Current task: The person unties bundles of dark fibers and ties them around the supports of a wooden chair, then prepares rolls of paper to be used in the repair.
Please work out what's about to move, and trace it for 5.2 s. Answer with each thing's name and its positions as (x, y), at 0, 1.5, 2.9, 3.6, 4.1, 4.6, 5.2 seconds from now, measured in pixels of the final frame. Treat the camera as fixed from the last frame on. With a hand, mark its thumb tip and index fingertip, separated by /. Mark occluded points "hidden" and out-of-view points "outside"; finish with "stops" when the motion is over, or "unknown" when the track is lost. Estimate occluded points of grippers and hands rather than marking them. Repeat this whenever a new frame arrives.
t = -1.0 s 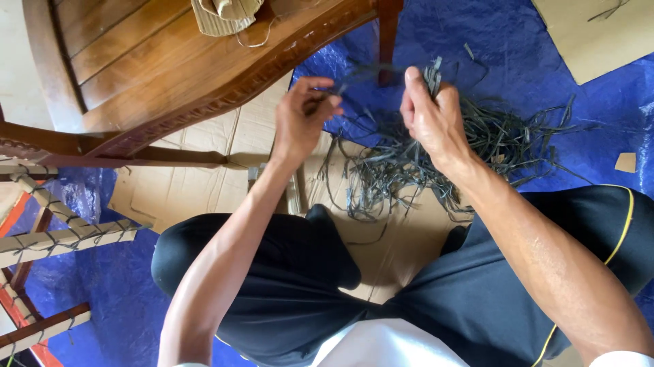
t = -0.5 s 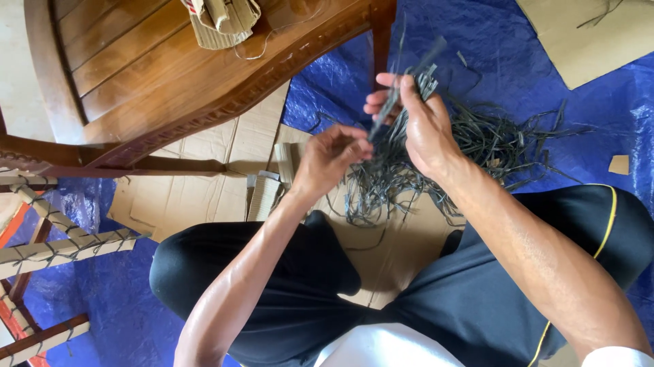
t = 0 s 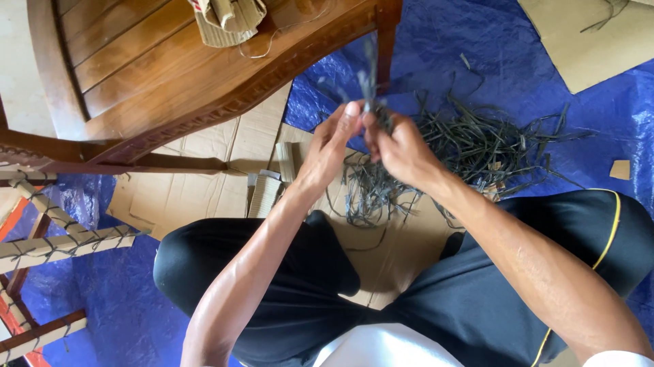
bundle of dark fiber strips: (376, 110) (425, 88) (401, 110) (432, 88) (380, 113) (415, 83) (362, 117)
left hand: (352, 112)/(366, 103) (353, 124)/(371, 128) (338, 117)/(348, 122) (332, 114)/(350, 113) (353, 159)/(362, 142) (357, 130)/(367, 119) (341, 108)/(365, 84)
right hand: (370, 116)/(361, 132) (409, 73)/(392, 98) (383, 101)/(370, 116) (410, 82)/(397, 99) (358, 130)/(365, 140) (392, 84)/(385, 102) (343, 139)/(346, 126)

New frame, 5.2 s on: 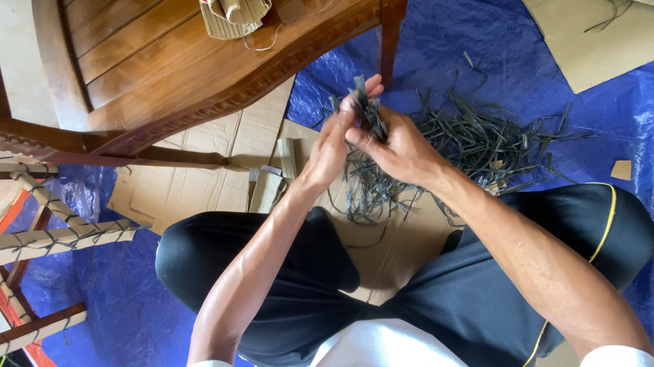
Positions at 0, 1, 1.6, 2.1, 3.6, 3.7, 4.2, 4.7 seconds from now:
bundle of dark fiber strips: (369, 112) (384, 122) (373, 124) (371, 123) (375, 121) (376, 121) (377, 121) (447, 98)
left hand: (348, 103)/(373, 80) (389, 138)/(391, 96) (391, 143)/(388, 93) (388, 135)/(373, 81) (379, 132)/(372, 88) (379, 131)/(370, 85) (361, 117)/(362, 71) (344, 170)/(345, 159)
right hand: (349, 134)/(353, 121) (374, 131)/(366, 124) (368, 141)/(362, 138) (360, 144)/(370, 134) (367, 137)/(373, 135) (367, 137)/(375, 136) (373, 135)/(381, 144) (425, 104)/(433, 138)

